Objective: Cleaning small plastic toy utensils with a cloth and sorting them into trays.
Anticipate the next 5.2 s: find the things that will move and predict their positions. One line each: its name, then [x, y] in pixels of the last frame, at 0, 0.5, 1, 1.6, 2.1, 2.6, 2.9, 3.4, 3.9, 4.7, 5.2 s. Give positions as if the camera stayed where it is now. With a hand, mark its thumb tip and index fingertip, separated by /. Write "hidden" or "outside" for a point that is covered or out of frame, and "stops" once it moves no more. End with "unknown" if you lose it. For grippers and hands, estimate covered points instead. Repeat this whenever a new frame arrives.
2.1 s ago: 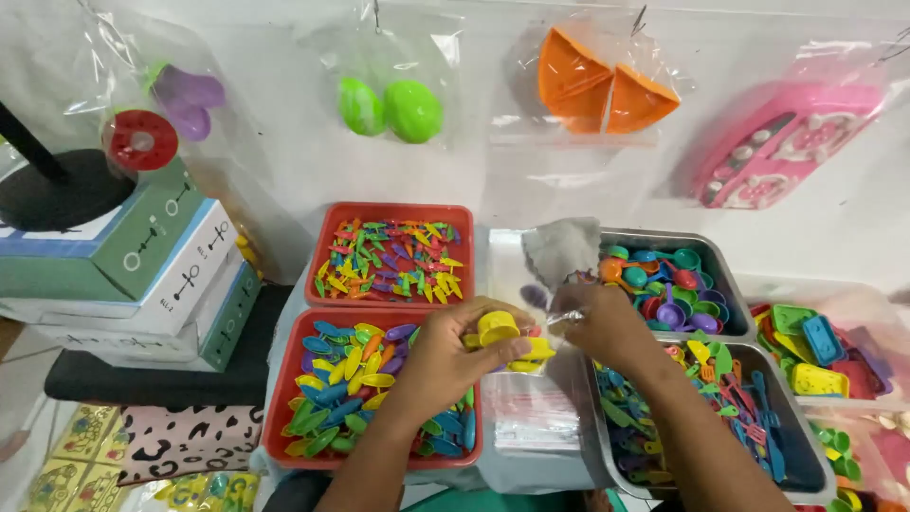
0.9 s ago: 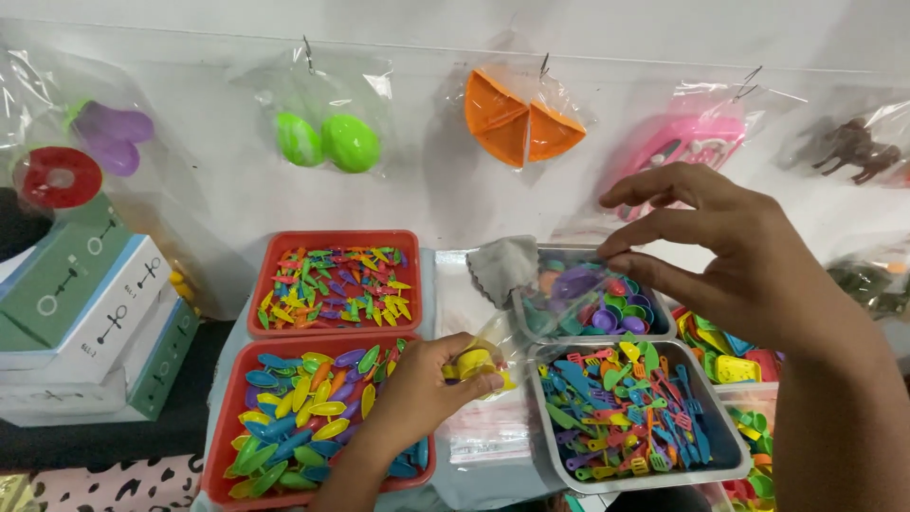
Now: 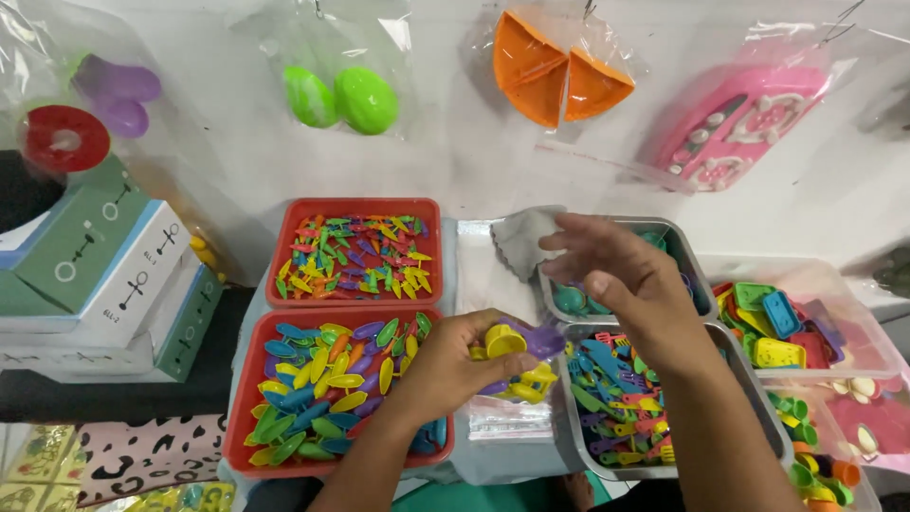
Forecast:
clear bag of yellow and purple toy utensils: [520, 358] [536, 354] [547, 337] [536, 338] [572, 372] [550, 339] [537, 332] [545, 336] [521, 345] [525, 348] [560, 330]
left hand: [529, 367]/[526, 347] [519, 331]/[533, 314] [513, 319]/[521, 304] [510, 322]/[503, 299] [538, 331]/[520, 290] [547, 352]/[534, 329] [532, 348]/[521, 321] [531, 351]/[520, 309] [487, 315]/[526, 310] [515, 324]/[539, 299] [578, 355]/[573, 322]
right hand: [585, 281]/[562, 222] [564, 343]/[558, 336] [594, 325]/[593, 309] [587, 333]/[592, 318] [600, 326]/[611, 318] [697, 302]/[591, 282] [558, 374]/[555, 326] [564, 367]/[552, 321] [549, 354]/[560, 301] [593, 396]/[562, 289] [591, 342]/[579, 321]

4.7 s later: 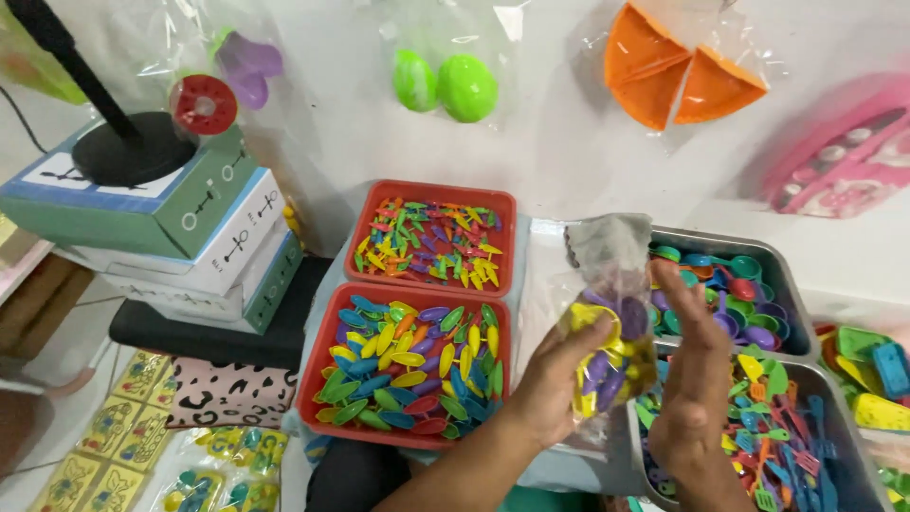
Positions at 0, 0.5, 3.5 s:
clear bag of yellow and purple toy utensils: [609, 348] [648, 336] hidden
left hand: [602, 322]/[629, 300] [669, 365]/[666, 329] outside
right hand: [701, 408]/[667, 291] [681, 355]/[668, 330] unknown

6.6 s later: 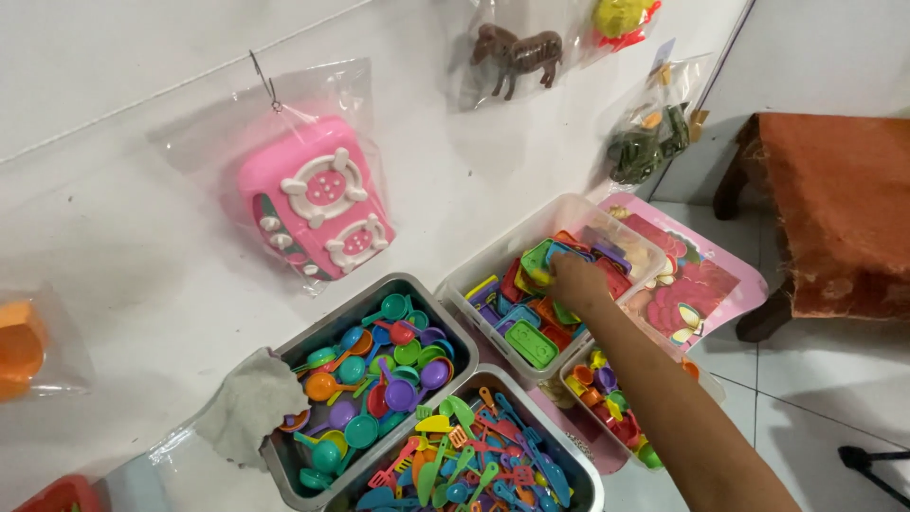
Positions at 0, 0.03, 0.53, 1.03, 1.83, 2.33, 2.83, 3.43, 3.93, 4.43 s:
green toy stove: [530, 343] [530, 343] [534, 340] [431, 359] outside outside outside outside outside outside
grey cleaning cloth: [252, 407] [252, 407] [252, 407] [252, 407] [277, 371] outside outside outside outside outside
right hand: [546, 294]/[554, 280] [543, 305]/[551, 288] [525, 335]/[511, 309] [462, 378]/[458, 362] [259, 415]/[257, 406] outside outside outside outside outside

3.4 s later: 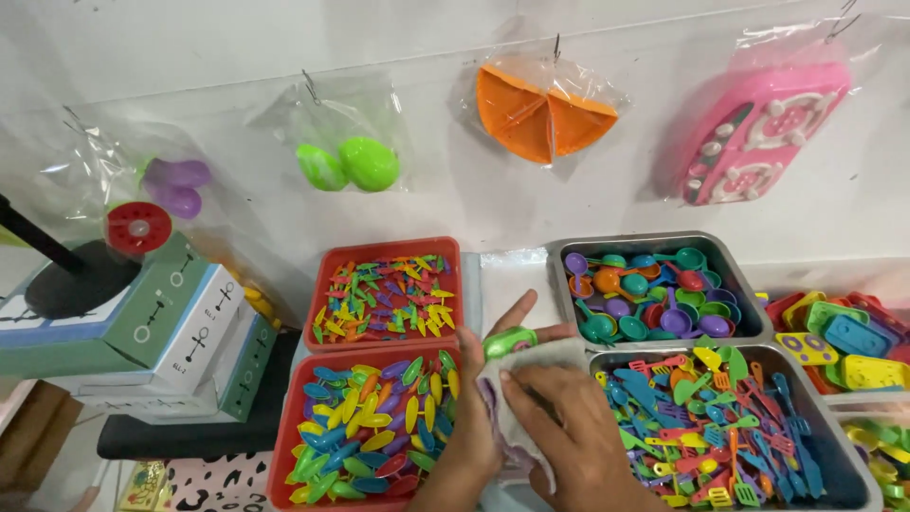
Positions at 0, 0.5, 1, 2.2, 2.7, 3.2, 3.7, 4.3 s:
green toy stove: [509, 348] [523, 409] [524, 408] [497, 375] [490, 366] [483, 358] [464, 340] [520, 385]
grey cleaning cloth: [529, 391] [553, 376] [556, 376] [543, 379] [550, 380] [522, 375] [498, 393] [543, 359]
left hand: [454, 331]/[531, 294] [490, 333]/[540, 293] [501, 334]/[543, 299] [438, 342]/[509, 287] [499, 348]/[545, 308] [442, 317]/[495, 278] [396, 343]/[484, 294] [495, 331]/[505, 282]
right hand: [534, 444]/[504, 386] [558, 424]/[534, 355] [560, 413]/[545, 349] [550, 431]/[529, 369] [540, 447]/[524, 387] [559, 450]/[509, 363] [511, 476]/[480, 397] [550, 396]/[534, 342]

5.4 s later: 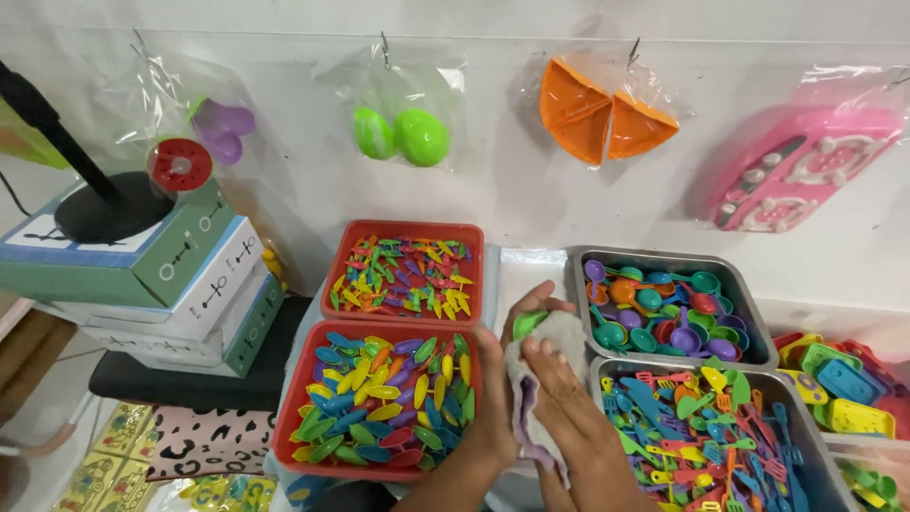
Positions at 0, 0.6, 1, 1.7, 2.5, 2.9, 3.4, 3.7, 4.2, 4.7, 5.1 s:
green toy stove: [528, 327] [520, 327] hidden hidden [547, 372] [528, 337] [487, 346] [493, 353] [515, 343] [505, 344] [498, 345]
grey cleaning cloth: [543, 384] [541, 387] [574, 368] [559, 372] [578, 367] [551, 389] [535, 394] [543, 383] [543, 396] [569, 352] [539, 370]
left hand: [473, 332]/[550, 288] [481, 313]/[533, 275] [537, 341]/[579, 346] [525, 324]/[555, 292] [522, 322]/[568, 292] [496, 315]/[546, 286] [427, 321]/[487, 284] [440, 318]/[501, 283] [471, 315]/[543, 288] [541, 348]/[580, 347] [461, 297]/[506, 269]
right hand: [527, 444]/[518, 376] [540, 439]/[524, 373] [561, 422]/[550, 370] [564, 422]/[550, 366] [581, 402]/[573, 360] [549, 433]/[540, 389] [541, 436]/[524, 384] [551, 420]/[538, 368] [532, 437]/[523, 388] [551, 406]/[544, 357] [548, 422]/[528, 369]

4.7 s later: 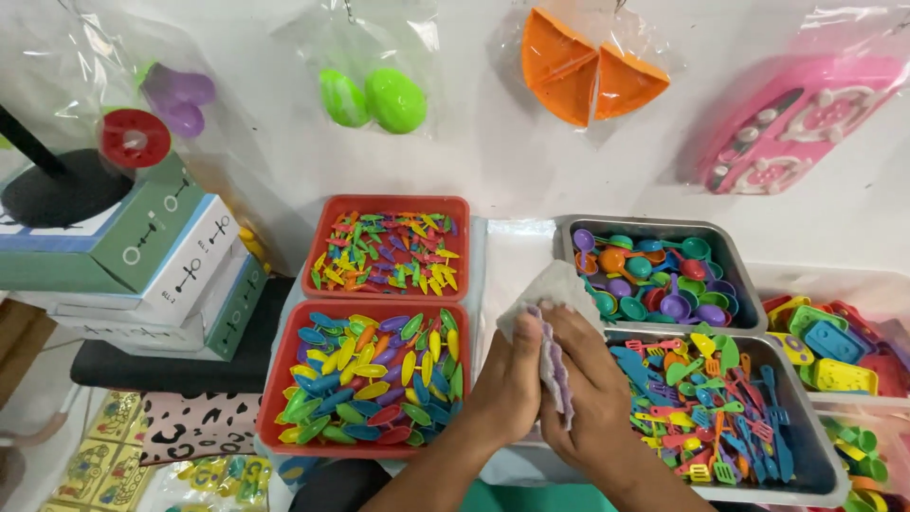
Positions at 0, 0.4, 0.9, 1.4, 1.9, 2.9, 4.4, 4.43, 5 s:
green toy stove: [489, 314] [482, 315] [525, 313] [573, 311] [514, 298] [557, 317] [542, 320] stops
grey cleaning cloth: [555, 320] [524, 340] [525, 333] [632, 303] [654, 311] [580, 349] [594, 355] [603, 353] [633, 324]
left hand: [526, 317]/[567, 315] [441, 266]/[489, 236] [460, 291]/[518, 253] [558, 315]/[546, 245] [487, 275]/[519, 232] [530, 292]/[573, 271] [521, 289]/[557, 262] [526, 292]/[559, 263] [522, 287]/[558, 273]
right hand: [537, 376]/[529, 326] [534, 392]/[513, 339] [517, 394]/[511, 329] [610, 327]/[610, 296] [650, 316]/[663, 281] [577, 361]/[567, 319] [600, 350]/[585, 314] [608, 335]/[597, 310] [638, 310]/[632, 287]

